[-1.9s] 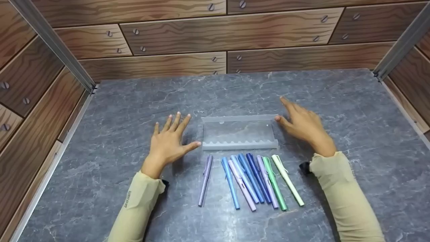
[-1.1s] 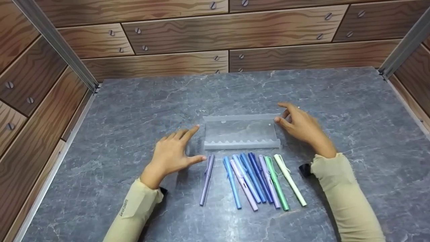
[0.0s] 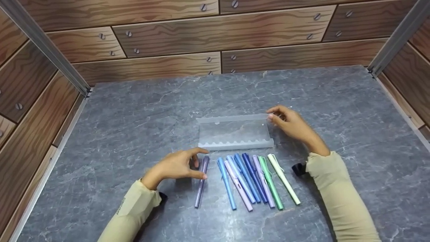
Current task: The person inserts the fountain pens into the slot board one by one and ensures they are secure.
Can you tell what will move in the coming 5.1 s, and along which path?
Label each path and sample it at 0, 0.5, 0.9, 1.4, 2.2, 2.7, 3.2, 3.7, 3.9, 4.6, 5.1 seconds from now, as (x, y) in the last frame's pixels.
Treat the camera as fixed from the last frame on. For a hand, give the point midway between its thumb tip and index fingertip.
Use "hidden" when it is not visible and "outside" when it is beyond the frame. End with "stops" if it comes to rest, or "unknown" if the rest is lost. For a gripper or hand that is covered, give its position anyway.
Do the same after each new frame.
dark purple fountain pen: (202, 182) (202, 182) (202, 182) (202, 182) (201, 180) (199, 183) (199, 183) (200, 184) (199, 182) (197, 176) (198, 162)
left hand: (215, 166) (213, 169) (212, 168) (211, 169) (207, 168) (206, 167) (209, 171) (209, 171) (208, 170) (206, 163) (203, 148)

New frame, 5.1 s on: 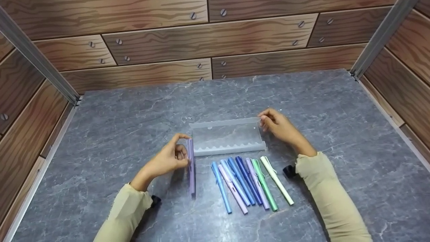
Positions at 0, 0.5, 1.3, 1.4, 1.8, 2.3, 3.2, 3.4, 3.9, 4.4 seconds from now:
dark purple fountain pen: (191, 167) (189, 148) (189, 134) (189, 133) (190, 129) (191, 129) (194, 129) stops
left hand: (197, 153) (192, 137) (192, 126) (192, 125) (193, 122) (195, 122) (199, 124) (200, 124) (201, 124) (206, 128)

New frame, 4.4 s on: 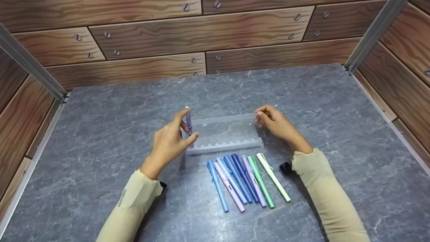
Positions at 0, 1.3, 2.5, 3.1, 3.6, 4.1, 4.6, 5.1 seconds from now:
sky blue fountain pen: (218, 186) (218, 186) (218, 186) (218, 187) (215, 184) (212, 179) (212, 176) (209, 164)
left hand: (202, 126) (220, 166) (219, 172) (219, 172) (219, 171) (218, 166) (216, 160) (214, 150)

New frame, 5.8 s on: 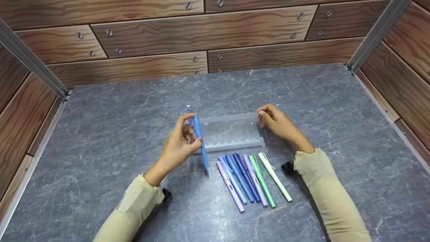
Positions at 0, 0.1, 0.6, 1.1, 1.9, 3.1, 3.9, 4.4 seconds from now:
sky blue fountain pen: (202, 143) (201, 139) (199, 127) stops
left hand: (205, 131) (204, 129) (203, 118) (201, 117) (203, 119) stops

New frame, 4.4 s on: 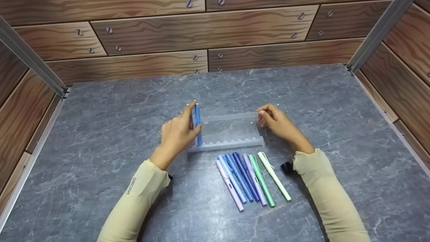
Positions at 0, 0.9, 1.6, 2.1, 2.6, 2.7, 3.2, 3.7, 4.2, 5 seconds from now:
pale lilac fountain pen: (230, 186) (230, 186) (230, 186) (229, 186) (223, 189) (223, 189) (224, 188) (224, 188) (220, 184) (221, 179)
left hand: (205, 117) (223, 146) (229, 164) (229, 171) (227, 174) (227, 174) (225, 174) (225, 174) (224, 170) (226, 165)

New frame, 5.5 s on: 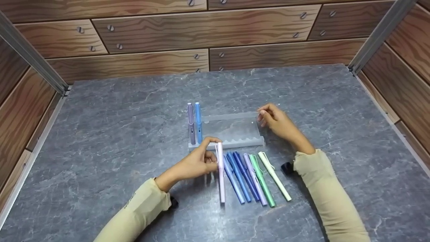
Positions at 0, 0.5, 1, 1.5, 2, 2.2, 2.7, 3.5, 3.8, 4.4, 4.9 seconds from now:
pale lilac fountain pen: (221, 172) (218, 157) (215, 144) (212, 134) (208, 126) (206, 124) stops
left hand: (226, 157) (222, 144) (218, 133) (215, 125) (211, 120) (210, 120) (211, 119) (211, 117) stops

